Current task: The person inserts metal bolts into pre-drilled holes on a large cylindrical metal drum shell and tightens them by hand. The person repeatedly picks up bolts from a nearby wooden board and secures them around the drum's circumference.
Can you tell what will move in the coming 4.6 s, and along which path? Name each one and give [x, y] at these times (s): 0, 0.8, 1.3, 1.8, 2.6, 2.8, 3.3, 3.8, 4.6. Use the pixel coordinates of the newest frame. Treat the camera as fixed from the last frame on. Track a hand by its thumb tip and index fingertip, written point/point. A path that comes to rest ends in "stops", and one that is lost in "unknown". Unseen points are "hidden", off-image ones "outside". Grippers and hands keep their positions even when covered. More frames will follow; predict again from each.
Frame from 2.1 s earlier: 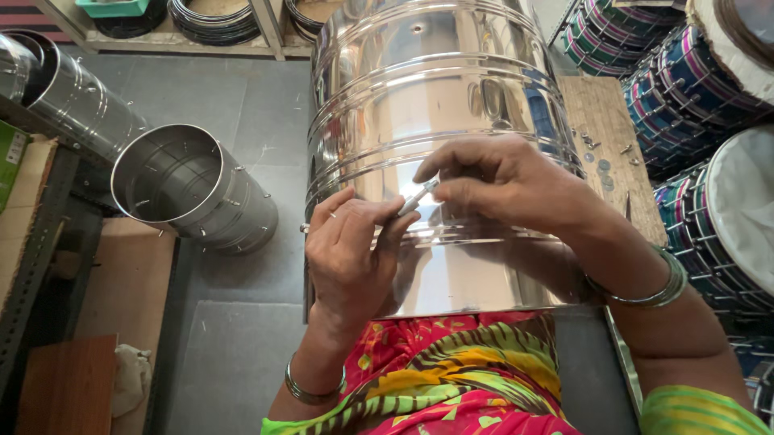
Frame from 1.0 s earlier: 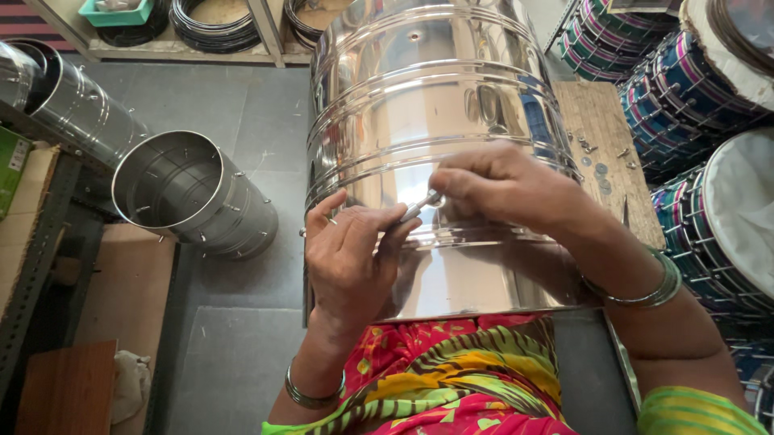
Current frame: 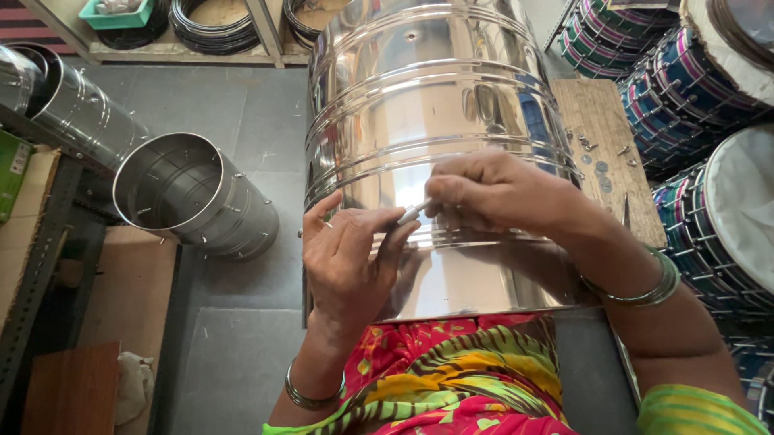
small metal washer: hidden hidden hidden hidden hidden hidden [459, 161] [446, 164] [444, 168]
small metal nut: [432, 195] [433, 193] [433, 191] [433, 189] [444, 164] [446, 158] [453, 143] [454, 151] [450, 156]
right hand: [434, 189]/[434, 213] [440, 194]/[426, 192] [436, 187]/[439, 211] [443, 186]/[426, 186] [439, 193]/[433, 200] [445, 191]/[434, 191] [465, 149]/[437, 131] [459, 166]/[432, 145] [453, 177]/[426, 152]

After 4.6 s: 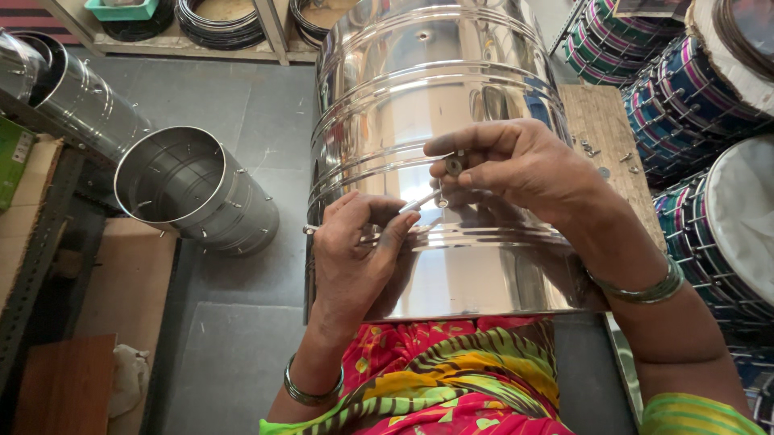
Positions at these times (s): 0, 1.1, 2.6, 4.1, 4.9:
large shiny steel drum shell: [444, 155] [444, 155] [444, 155] [474, 151] [442, 159]
metal lug bolt: [417, 205] [410, 212] [403, 196] hidden [379, 213]
small metal washer: [453, 166] [435, 198] [404, 195] hidden hidden
left hand: [412, 216]/[402, 211] [407, 223]/[392, 217] [399, 211]/[391, 201] [442, 184]/[435, 171] [386, 217]/[378, 199]
right hand: [463, 175]/[436, 149] [446, 210]/[424, 190] [457, 172]/[434, 142] [688, 93]/[670, 96] [640, 206]/[636, 208]

